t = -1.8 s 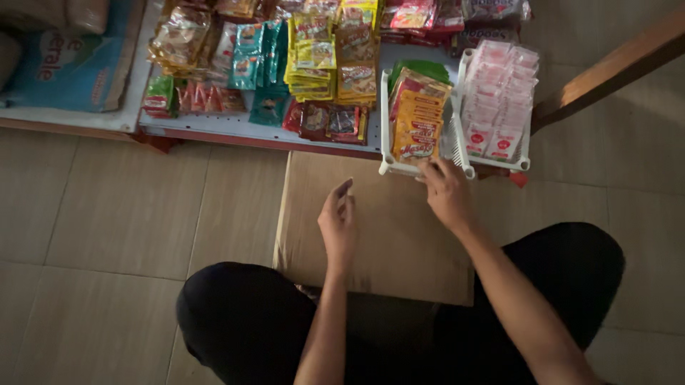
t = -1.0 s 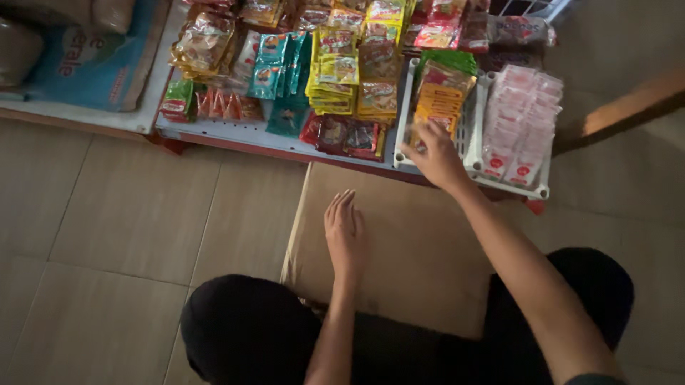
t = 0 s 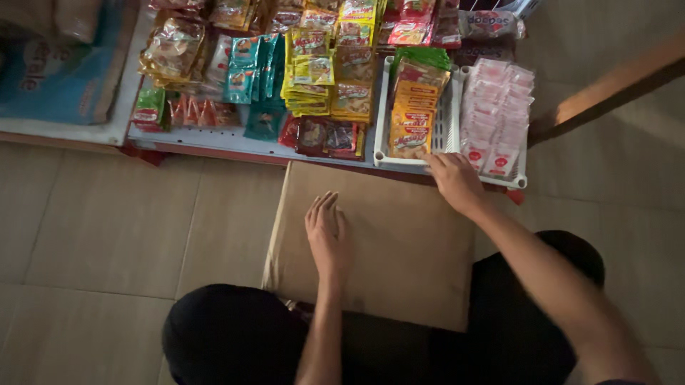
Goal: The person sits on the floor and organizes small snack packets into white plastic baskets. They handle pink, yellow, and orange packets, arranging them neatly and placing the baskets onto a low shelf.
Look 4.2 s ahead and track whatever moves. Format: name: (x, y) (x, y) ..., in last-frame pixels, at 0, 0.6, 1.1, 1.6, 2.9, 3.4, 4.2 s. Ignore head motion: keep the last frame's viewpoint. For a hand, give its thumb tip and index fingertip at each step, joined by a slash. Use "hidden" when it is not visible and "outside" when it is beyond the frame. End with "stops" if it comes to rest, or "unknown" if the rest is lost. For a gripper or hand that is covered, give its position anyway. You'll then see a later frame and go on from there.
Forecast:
white plastic basket of orange and green packets: (418, 111) (410, 109) (410, 122) stops
single yellow Masako sachet: hidden hidden hidden (315, 80) (331, 78) (317, 79) (339, 224)
left hand: (338, 211)/(334, 195) (345, 215)/(343, 199) (354, 235)/(348, 216) (282, 184)/(275, 170) (271, 164)/(270, 157) (272, 162)/(270, 154) (339, 232)/(348, 226)
right hand: (431, 167)/(423, 153) (418, 170)/(412, 161) (410, 176)/(413, 150) (318, 108)/(326, 75) (327, 82)/(347, 61) (309, 93)/(338, 70) (384, 247)/(388, 234)

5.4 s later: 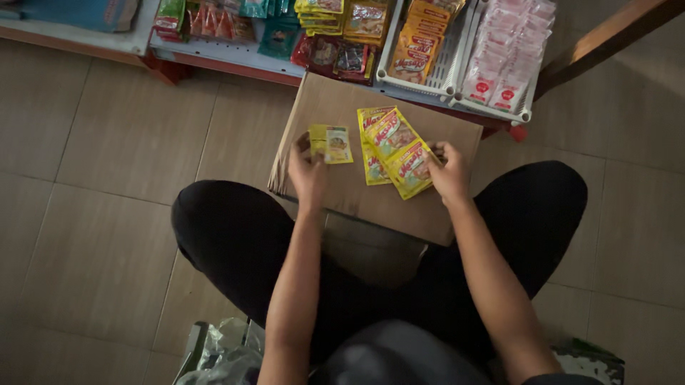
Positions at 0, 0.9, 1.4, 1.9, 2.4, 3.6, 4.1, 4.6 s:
yellow Masako sachet 2: hidden (424, 170) (443, 173) (441, 173) (448, 170) (453, 165) (482, 152) (447, 138)
yellow Masako sachet 3: hidden (389, 178) (398, 181) (397, 177) (396, 177) (404, 175) (377, 155) (370, 152)
left hand: (319, 153)/(307, 133) (395, 178)/(396, 147) (406, 169)/(404, 159) (408, 163)/(403, 151) (407, 159)/(401, 148) (416, 156)/(408, 147) (375, 140)/(373, 133) (361, 135)/(361, 139)
right hand: (422, 152)/(425, 149) (424, 163)/(415, 149) (437, 148)/(427, 155) (424, 157)/(420, 159) (424, 153)/(422, 153) (431, 150)/(431, 154) (470, 130)/(467, 135) (455, 131)/(468, 121)

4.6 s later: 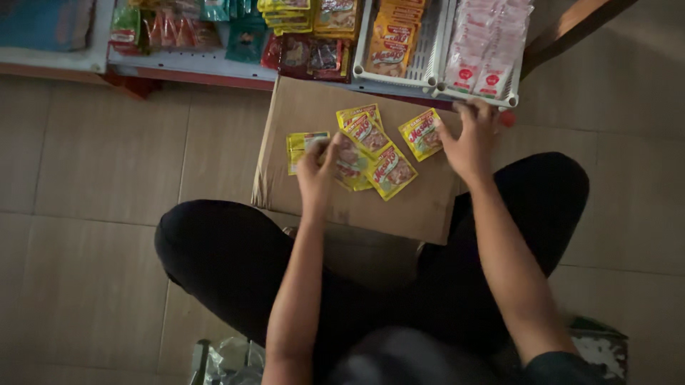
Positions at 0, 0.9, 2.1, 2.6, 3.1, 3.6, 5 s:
yellow Masako sachet 4: (366, 134) (366, 134) (399, 187) (386, 191) (371, 186) (374, 180) (444, 126)
yellow Masako sachet 5: (391, 172) (385, 169) (379, 186) (372, 192) (359, 192) (358, 186) (376, 155)
left hand: (338, 139)/(339, 144) (315, 133)/(331, 129) (373, 175)/(382, 163) (377, 180)/(375, 164) (354, 182)/(354, 159) (355, 169)/(353, 155) (373, 146)/(372, 141)
right hand: (433, 124)/(445, 112) (379, 159)/(399, 135) (398, 172)/(397, 166) (395, 173)/(390, 161) (371, 168)/(370, 167) (378, 155)/(375, 155) (449, 115)/(448, 114)

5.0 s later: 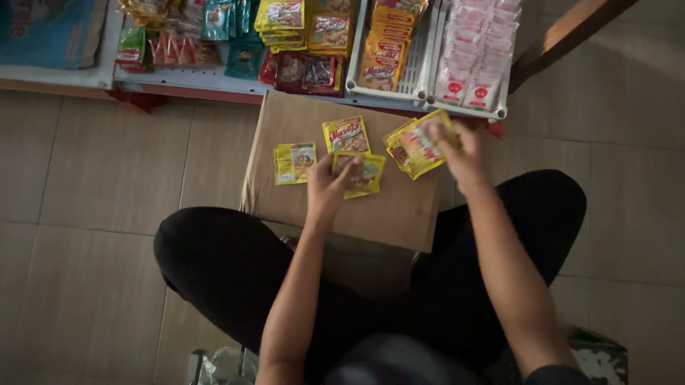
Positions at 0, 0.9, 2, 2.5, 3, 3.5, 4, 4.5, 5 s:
yellow Masako sachet 4: (427, 140) (401, 151) hidden hidden hidden hidden hidden hidden hidden
yellow Masako sachet 5: (360, 172) (405, 140) (399, 140) stops
yellow Masako sachet 6: (346, 136) (346, 136) (384, 208) (385, 206) (392, 203) (359, 193) (192, 288) (163, 303) (276, 182)
yellow Masako sachet 7: (362, 190) (362, 190) (348, 212) (350, 207) (353, 212) (321, 214) (166, 331) (142, 352) (243, 222)
left hand: (356, 163)/(356, 158) (360, 168)/(315, 143) (360, 194)/(356, 179) (362, 187)/(357, 179) (364, 196)/(356, 187) (329, 197)/(322, 181) (173, 280)/(167, 274) (134, 308)/(131, 295) (255, 214)/(249, 203)
right hand: (432, 130)/(432, 128) (399, 139)/(411, 117) (370, 190)/(372, 184) (371, 180)/(370, 183) (374, 179)/(373, 181) (348, 167)/(345, 161) (197, 229)/(193, 244) (183, 247)/(180, 258) (298, 168)/(290, 157)

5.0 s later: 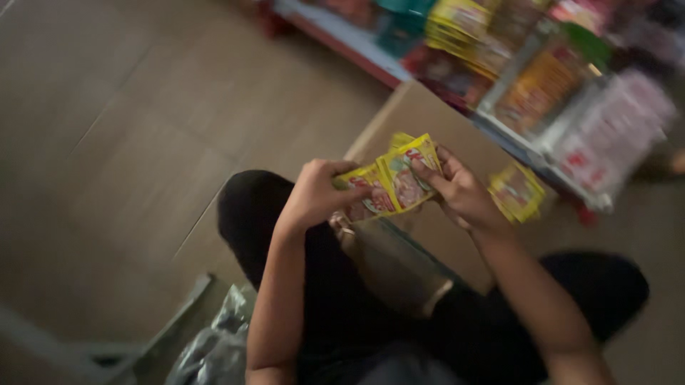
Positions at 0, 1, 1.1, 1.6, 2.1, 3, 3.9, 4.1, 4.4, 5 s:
single yellow Masako sachet: (401, 142) (401, 142) (401, 142) (401, 142) (397, 145) (424, 157) (452, 147) (456, 160) (448, 171) (449, 180)
yellow Masako sachet 6: (411, 171) (494, 188) (493, 189) (543, 179) (492, 183) (500, 169) (477, 174) (479, 171) (490, 175) (462, 191)
yellow Masako sachet 7: (365, 194) (518, 210) (515, 212) (493, 193) (500, 222) stops
left hand: (369, 189)/(362, 174) (465, 193)/(450, 179) (467, 194)/(453, 180) (432, 169)/(421, 161) (409, 161)/(411, 136) (413, 180)/(419, 143) (438, 166)/(433, 145) (449, 180)/(445, 148) (436, 164)/(436, 152) (439, 166)/(441, 159)
right hand: (422, 165)/(414, 149) (501, 181)/(499, 171) (503, 181)/(499, 172) (555, 177)/(554, 173) (506, 180)/(508, 173) (514, 179)/(505, 169) (479, 189)/(476, 181) (480, 191)/(479, 177) (503, 181)/(498, 174) (478, 190)/(482, 177)

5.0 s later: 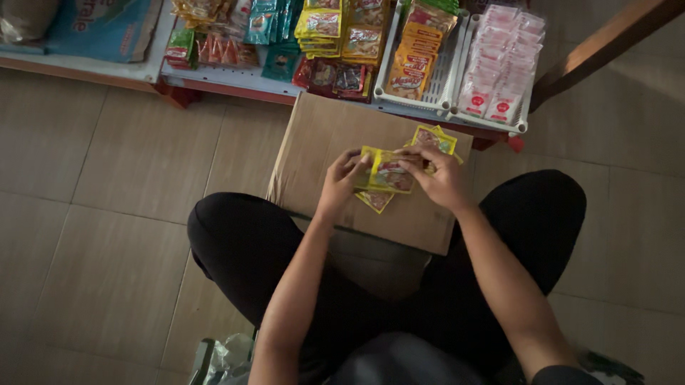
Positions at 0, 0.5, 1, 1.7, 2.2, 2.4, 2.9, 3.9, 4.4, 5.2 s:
single yellow Masako sachet: (372, 168) (324, 143) (353, 148) (393, 158) hidden hidden hidden hidden hidden hidden
yellow Masako sachet 6: (392, 172) (339, 143) (364, 148) (399, 159) hidden hidden hidden hidden hidden hidden
yellow Masako sachet 7: (375, 198) (375, 198) (386, 181) (411, 154) (436, 57) (415, 71) (426, 54) (424, 76) (410, 73) (410, 73)
left hand: (364, 159)/(367, 151) (323, 144)/(315, 136) (350, 149)/(343, 139) (377, 157)/(380, 150) (385, 91)/(387, 70) (389, 88)/(392, 60) (412, 78)/(393, 46) (417, 77)/(411, 22) (365, 129)/(371, 98) (361, 146)/(362, 132)
right hand: (402, 166)/(401, 154) (387, 181)/(392, 158) (392, 191)/(394, 174) (405, 171)/(411, 130) (437, 75)/(450, 52) (423, 88)/(425, 59) (429, 76)/(454, 29) (421, 94)/(439, 73) (460, 92)/(476, 64) (412, 153)/(429, 140)

